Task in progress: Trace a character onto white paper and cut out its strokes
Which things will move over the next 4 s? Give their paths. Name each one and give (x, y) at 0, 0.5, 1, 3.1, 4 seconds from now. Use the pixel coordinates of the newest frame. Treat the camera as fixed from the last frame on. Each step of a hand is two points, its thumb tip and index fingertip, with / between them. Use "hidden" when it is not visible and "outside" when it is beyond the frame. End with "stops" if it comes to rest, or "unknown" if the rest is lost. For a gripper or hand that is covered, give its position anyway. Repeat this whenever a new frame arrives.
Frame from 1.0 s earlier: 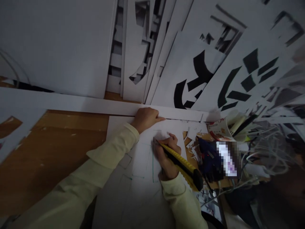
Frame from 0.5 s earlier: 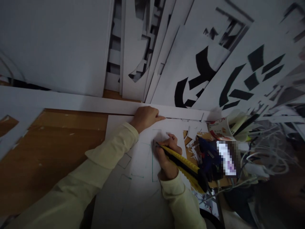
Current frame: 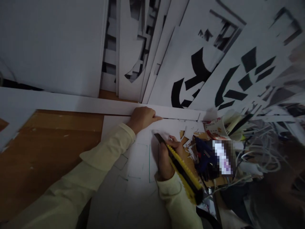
yellow and black utility knife: (179, 167) (171, 160) (171, 159) hidden (187, 168)
white paper sheet with traced green outlines: (138, 175) (138, 174) (137, 174) (136, 174) (132, 176)
left hand: (162, 118)/(151, 120) (162, 118)/(151, 119) (162, 118)/(151, 119) (166, 127)/(155, 122) (160, 128)/(153, 123)

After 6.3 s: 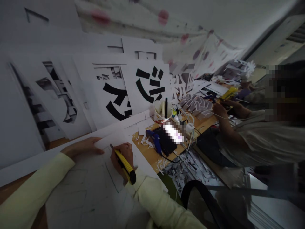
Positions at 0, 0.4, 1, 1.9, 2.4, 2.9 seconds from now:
yellow and black utility knife: (124, 164) (125, 164) (135, 157) (139, 155) (147, 156) (145, 159)
white paper sheet with traced green outlines: (99, 190) (99, 189) (98, 189) (100, 187) (104, 185) (102, 188)
right hand: (114, 152)/(112, 150) (115, 150)/(113, 148) (121, 145)/(122, 144) (126, 142)/(128, 142) (134, 143)/(135, 143) (131, 145)/(132, 145)

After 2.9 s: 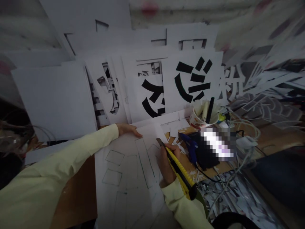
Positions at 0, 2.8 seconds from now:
yellow and black utility knife: (178, 167) (172, 178)
white paper sheet with traced green outlines: (132, 178) (137, 168)
left hand: (143, 137)/(145, 138) (145, 133)/(145, 124)
right hand: (163, 147)/(164, 147) (160, 156)/(159, 157)

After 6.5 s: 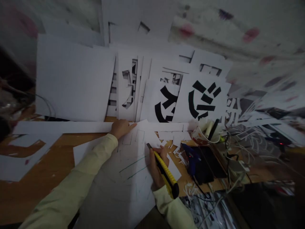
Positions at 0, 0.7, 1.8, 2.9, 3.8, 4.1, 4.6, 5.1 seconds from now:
yellow and black utility knife: (164, 170) hidden (156, 164) (156, 167) (156, 180) (156, 182) (158, 181) (161, 165)
white paper sheet with traced green outlines: (125, 176) (120, 169) (120, 171) (119, 172) (118, 171) (118, 170) (118, 171) (119, 172)
left hand: (137, 124)/(129, 130) (147, 122)/(138, 126) stops

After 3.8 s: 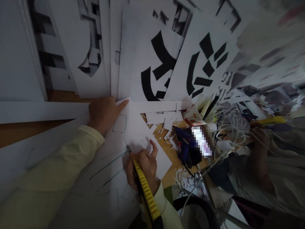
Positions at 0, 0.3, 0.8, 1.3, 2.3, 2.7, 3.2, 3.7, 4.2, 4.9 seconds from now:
yellow and black utility knife: (144, 188) (144, 189) (147, 186) (152, 166) (148, 171) (148, 174) (150, 181) (148, 183) (150, 186) (150, 167)
right hand: (135, 157)/(132, 165) (135, 158)/(132, 165) (136, 157)/(134, 164) (131, 143)/(131, 144) (130, 148)/(129, 151) (131, 150)/(130, 153) (133, 155)/(132, 157) (132, 156)/(131, 159) (134, 155)/(134, 157) (129, 145)/(129, 146)

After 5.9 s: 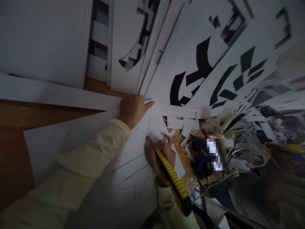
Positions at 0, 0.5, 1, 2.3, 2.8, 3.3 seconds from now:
yellow and black utility knife: (170, 174) (172, 178) (173, 181) (184, 189) (175, 171) (173, 164)
right hand: (152, 147)/(153, 150) (153, 150)/(154, 153) (153, 153)/(154, 157) (155, 154)/(156, 157) (155, 145)/(155, 150) (153, 147)/(154, 149)

